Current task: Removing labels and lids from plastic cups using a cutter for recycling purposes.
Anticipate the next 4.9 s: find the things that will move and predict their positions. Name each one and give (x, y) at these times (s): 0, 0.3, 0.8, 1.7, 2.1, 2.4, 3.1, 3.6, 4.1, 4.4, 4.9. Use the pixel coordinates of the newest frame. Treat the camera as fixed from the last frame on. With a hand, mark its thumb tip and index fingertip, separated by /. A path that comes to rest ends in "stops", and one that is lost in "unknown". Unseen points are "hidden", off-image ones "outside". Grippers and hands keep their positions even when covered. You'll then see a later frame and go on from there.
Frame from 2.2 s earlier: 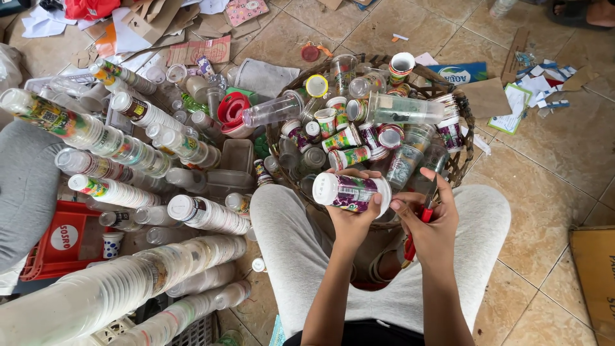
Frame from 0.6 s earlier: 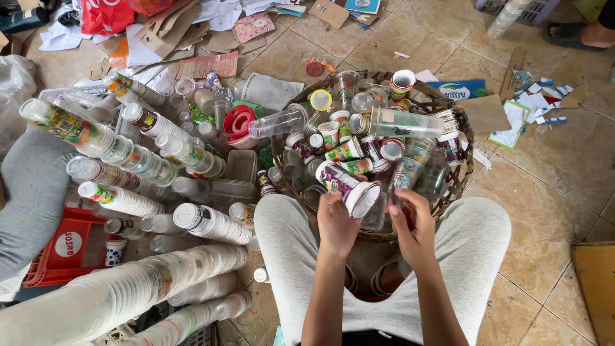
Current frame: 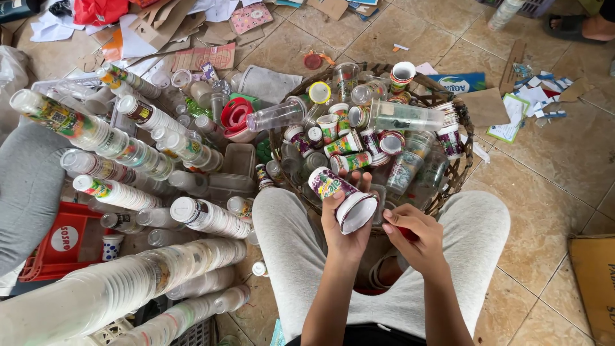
stack of purple-labeled plastic cups: (341, 197) (346, 203) (349, 206) (345, 208) (346, 205) (345, 206) (341, 205) (354, 200) (348, 227) (356, 233) (371, 204)
red cutter knife: (406, 232) (402, 230) (404, 232) (403, 226) (403, 225) (403, 228) (403, 228) (405, 241) (428, 259) (432, 255) (411, 253)
left hand: (340, 190)/(344, 172) (338, 193)/(353, 184) (344, 200)/(351, 193) (334, 199)/(344, 192) (335, 199)/(343, 191) (334, 201)/(344, 193) (333, 202)/(341, 191) (369, 216)/(355, 184) (386, 231)/(334, 198) (394, 232)/(343, 207) (380, 210)/(371, 184)
right hand: (387, 224)/(382, 215) (385, 222)/(381, 212) (385, 222)/(383, 214) (386, 223)/(396, 191) (390, 224)/(389, 199) (387, 226)/(382, 204) (389, 221)/(378, 206) (386, 235)/(383, 219) (402, 254)/(405, 244) (405, 246)/(409, 238) (382, 243)/(385, 236)

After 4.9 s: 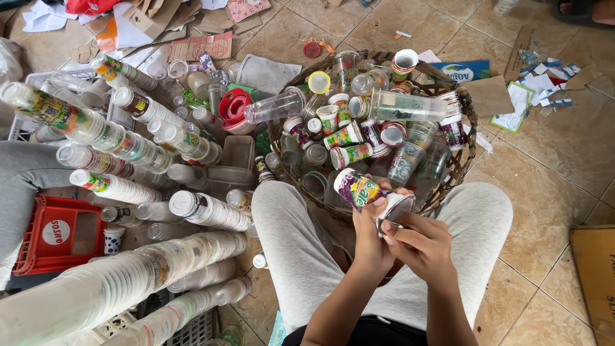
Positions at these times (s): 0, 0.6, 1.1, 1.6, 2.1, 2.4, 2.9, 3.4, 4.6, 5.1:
stack of purple-labeled plastic cups: (371, 197) (364, 196) (361, 198) (358, 199) (357, 195) (357, 197) (367, 194) (366, 194) (297, 185) (324, 183)
red cutter knife: (411, 246) (408, 240) hidden hidden hidden hidden hidden hidden (389, 196) (402, 217)
left hand: (380, 203)/(371, 176) (380, 198)/(361, 177) (384, 199)/(354, 179) (381, 197)/(350, 178) (372, 197)/(353, 176) (380, 197)/(353, 177) (374, 196)/(365, 175) (370, 186)/(374, 181) (299, 178)/(298, 173) (316, 177)/(325, 166)
right hand: (383, 236)/(386, 229) (387, 226)/(380, 219) (389, 221)/(385, 213) (390, 220)/(384, 212) (385, 222)/(380, 214) (389, 217)/(383, 208) (405, 213)/(398, 202) (386, 223)/(378, 218) (369, 193)/(373, 191) (400, 181)/(400, 172)

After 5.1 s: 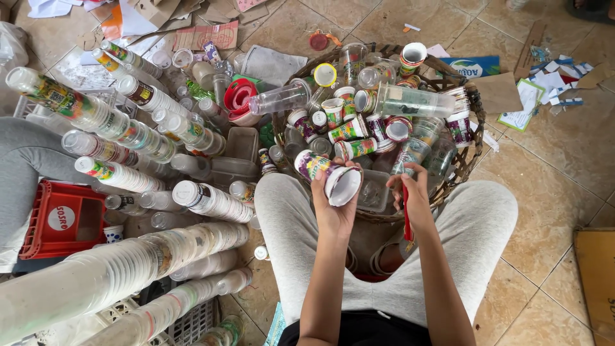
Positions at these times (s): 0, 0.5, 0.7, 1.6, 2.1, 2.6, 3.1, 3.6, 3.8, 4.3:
stack of purple-labeled plastic cups: (329, 176) (344, 177) (346, 177) (341, 201) (334, 202) (340, 202) (349, 204) stops
red cutter knife: (406, 211) (408, 223) (399, 227) (416, 227) (410, 229) (414, 226) (420, 222) (424, 222) (416, 223) (419, 220)
left hand: (321, 169)/(330, 158) (309, 180)/(349, 150) (325, 171)/(350, 158) (313, 181)/(327, 174) (304, 187)/(316, 177) (308, 186)/(322, 176) (317, 188)/(334, 178) (317, 183)/(333, 178) (315, 183)/(332, 178) (323, 180)/(340, 176)
right hand: (406, 175)/(406, 165) (384, 218)/(381, 210) (380, 222)/(376, 218) (379, 225)/(381, 230) (375, 227)/(378, 234) (377, 221)/(374, 222) (386, 213)/(388, 218) (390, 222)/(395, 224) (382, 223)/(384, 228) (385, 218)/(382, 219)

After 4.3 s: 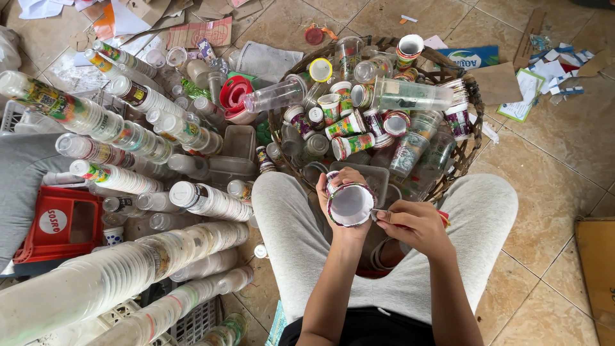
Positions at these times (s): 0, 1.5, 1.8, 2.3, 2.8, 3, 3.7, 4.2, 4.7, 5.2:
stack of purple-labeled plastic cups: (349, 200) (349, 195) (347, 194) (312, 187) (317, 187) (317, 186) (342, 189) (349, 193) (346, 196) (341, 197)
red cutter knife: (416, 218) (406, 211) (404, 208) (413, 187) (404, 187) (407, 186) (390, 228) (401, 227) (407, 222) (407, 223)
left hand: (318, 180)/(335, 175) (321, 173)/(337, 167) (324, 171)/(334, 169) (289, 167)/(297, 168) (294, 165)/(304, 165) (293, 165)/(303, 166) (318, 175)/(329, 156) (326, 183)/(333, 168) (322, 187)/(328, 174) (318, 186)/(322, 176)
right hand: (381, 217)/(379, 218) (384, 200)/(388, 198) (385, 194)/(388, 196) (393, 176)/(404, 180) (388, 173)/(393, 173) (389, 177)/(396, 167) (365, 228)/(358, 220) (370, 224)/(360, 217) (376, 226)/(367, 220) (375, 222)/(367, 220)

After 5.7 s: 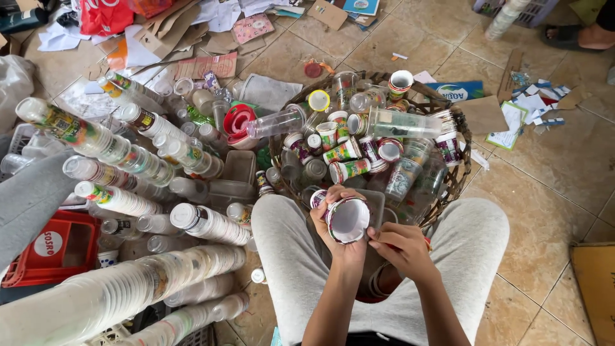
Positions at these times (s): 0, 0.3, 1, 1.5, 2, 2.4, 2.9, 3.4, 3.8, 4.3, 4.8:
stack of purple-labeled plastic cups: (342, 215) (349, 216) (351, 213) (351, 214) (352, 215) (351, 215) (351, 215) (351, 216) (359, 216) (365, 214) (364, 215)
red cutter knife: (403, 240) (402, 237) (403, 237) (404, 238) (406, 240) (404, 237) (406, 236) (406, 237) (409, 236) stops
left hand: (322, 207)/(325, 202) (333, 207)/(334, 202) (331, 204)/(334, 198) (333, 205)/(336, 200) (332, 205)/(338, 199) (332, 205)/(335, 199) (332, 205)/(336, 200) (332, 205)/(337, 199) (342, 204)/(346, 198) (353, 202)/(355, 197) (359, 197)/(360, 197)
right hand: (373, 239)/(370, 236) (380, 231)/(377, 228) (378, 234)/(375, 226) (381, 231)/(374, 228) (383, 235)/(377, 231) (380, 233)/(374, 229) (382, 231)/(375, 229) (381, 234)/(374, 230) (388, 229)/(383, 223) (394, 229)/(390, 223) (391, 232)/(386, 226)

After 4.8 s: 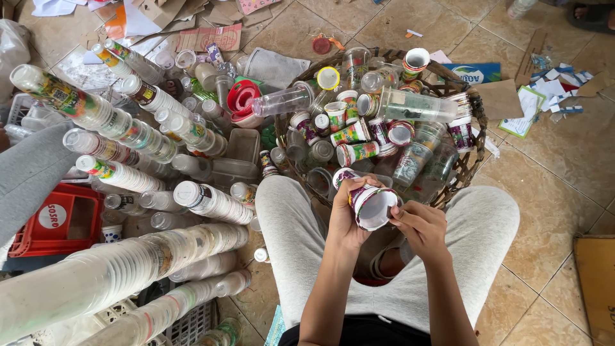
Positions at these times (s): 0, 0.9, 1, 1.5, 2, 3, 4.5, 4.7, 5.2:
stack of purple-labeled plastic cups: (366, 199) (362, 195) (362, 189) (346, 194) (359, 199) (320, 191) (344, 174) (335, 174) (339, 192)
red cutter knife: (415, 223) (414, 216) (413, 213) (399, 222) (411, 216) (402, 215) (394, 231) (401, 224) (404, 243)
left hand: (362, 180)/(362, 180) (355, 174)/(364, 177) (341, 167)/(357, 169) (330, 176)/(336, 177) (346, 179)/(349, 183) (306, 174)/(308, 177) (324, 169)/(338, 159) (334, 171)/(325, 159) (366, 192)/(318, 178)
right hand: (393, 216)/(389, 210) (394, 207)/(387, 200) (395, 206)/(389, 199) (371, 221)/(366, 213) (390, 207)/(386, 198) (381, 192)/(375, 186) (388, 203)/(385, 189) (384, 193)/(382, 184) (407, 209)/(407, 178)

